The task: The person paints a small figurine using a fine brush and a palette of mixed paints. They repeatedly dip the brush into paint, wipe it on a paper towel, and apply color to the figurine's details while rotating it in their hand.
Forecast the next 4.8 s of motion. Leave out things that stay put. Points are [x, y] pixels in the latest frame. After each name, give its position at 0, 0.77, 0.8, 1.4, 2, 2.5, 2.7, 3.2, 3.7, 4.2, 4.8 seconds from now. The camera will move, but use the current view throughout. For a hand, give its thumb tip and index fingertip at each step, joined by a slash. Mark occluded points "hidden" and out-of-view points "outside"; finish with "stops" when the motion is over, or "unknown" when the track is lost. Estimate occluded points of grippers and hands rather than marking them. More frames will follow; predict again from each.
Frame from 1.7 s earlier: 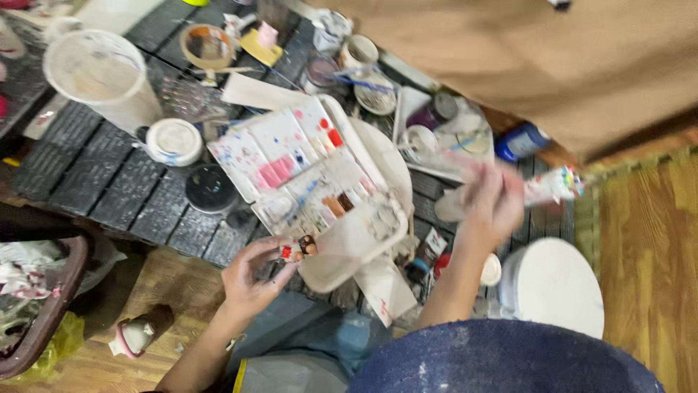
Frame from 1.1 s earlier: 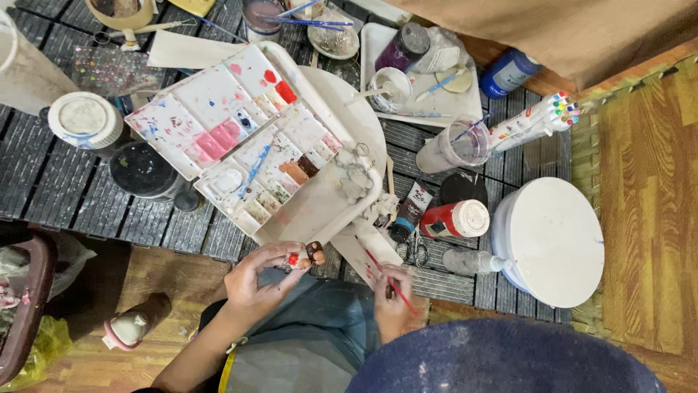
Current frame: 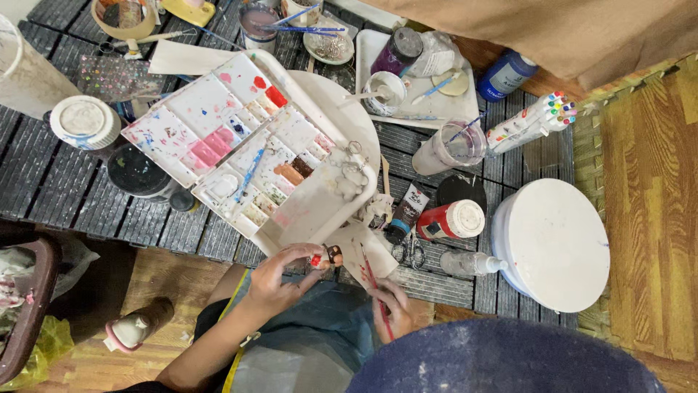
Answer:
small painted figurine: [325, 259] [316, 253] [316, 254] [309, 250] [306, 253] [304, 254] [303, 253] [289, 248] [276, 239] [278, 238] [282, 240]
red fine paintbrush: [378, 297] [413, 277] [413, 275] [394, 215] [322, 160] [319, 147] [325, 148] [372, 194] [375, 235] [363, 244] [367, 238]
left hand: [326, 270]/[310, 250] [314, 263]/[300, 241] [314, 264]/[300, 241] [307, 263]/[290, 240] [305, 266]/[285, 240] [305, 266]/[285, 241] [303, 266]/[284, 241] [288, 263]/[270, 244] [271, 254]/[256, 241] [273, 253]/[257, 242] [274, 255]/[261, 250]
right hand: [376, 297]/[377, 291] [415, 271]/[414, 273] [416, 271]/[413, 273] [386, 210]/[392, 206] [307, 161]/[310, 160] [305, 152]/[308, 152] [311, 152]/[313, 152] [346, 178]/[352, 176] [333, 226]/[336, 221] [323, 234]/[328, 228] [331, 230]/[333, 225]

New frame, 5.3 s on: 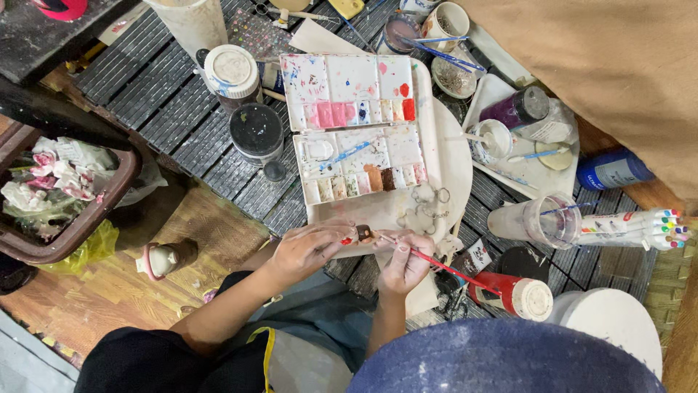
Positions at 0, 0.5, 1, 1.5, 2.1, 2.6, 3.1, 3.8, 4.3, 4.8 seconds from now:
red fine paintbrush: [438, 264] [435, 263] [434, 262] [435, 262] [445, 263] [443, 267] [437, 265] [438, 278] [441, 280] [409, 282]
left hand: [343, 245]/[338, 235] [343, 245]/[337, 236] [342, 245]/[337, 235] [343, 244]/[338, 234] [346, 246]/[337, 224] [344, 253]/[335, 211] [345, 253]/[336, 213] [350, 254]/[338, 215] [351, 255]/[339, 214] [355, 258]/[343, 221]
right hand: [404, 244]/[405, 241] [402, 244]/[401, 241] [400, 243]/[400, 240] [404, 244]/[403, 241] [419, 243]/[415, 238] [416, 253]/[411, 245] [413, 254]/[409, 246] [399, 253]/[400, 248] [406, 258]/[408, 251] [394, 268]/[397, 260]

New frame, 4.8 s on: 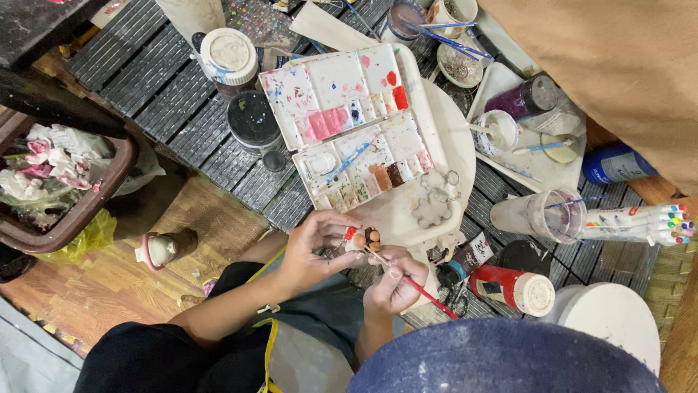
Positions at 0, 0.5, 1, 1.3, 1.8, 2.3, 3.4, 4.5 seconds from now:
small painted figurine: [362, 239] [362, 238] [363, 240] [365, 248] [362, 253] [361, 251] [363, 251] [362, 245]
red fine paintbrush: [411, 282] [410, 282] [444, 276] [448, 234] [436, 207] [434, 205] [470, 219] [446, 275]
left hand: [356, 257]/[344, 219] [358, 258]/[345, 220] [355, 256]/[347, 216] [356, 261]/[358, 222] [354, 258]/[359, 227] [354, 255]/[358, 226] [351, 263]/[355, 228] [350, 261]/[352, 226]
right hand: [396, 268]/[399, 260] [391, 266]/[396, 259] [413, 257]/[410, 252] [423, 232]/[412, 233] [408, 224]/[395, 231] [402, 223]/[390, 229] [441, 210]/[428, 213] [395, 255]/[413, 248]

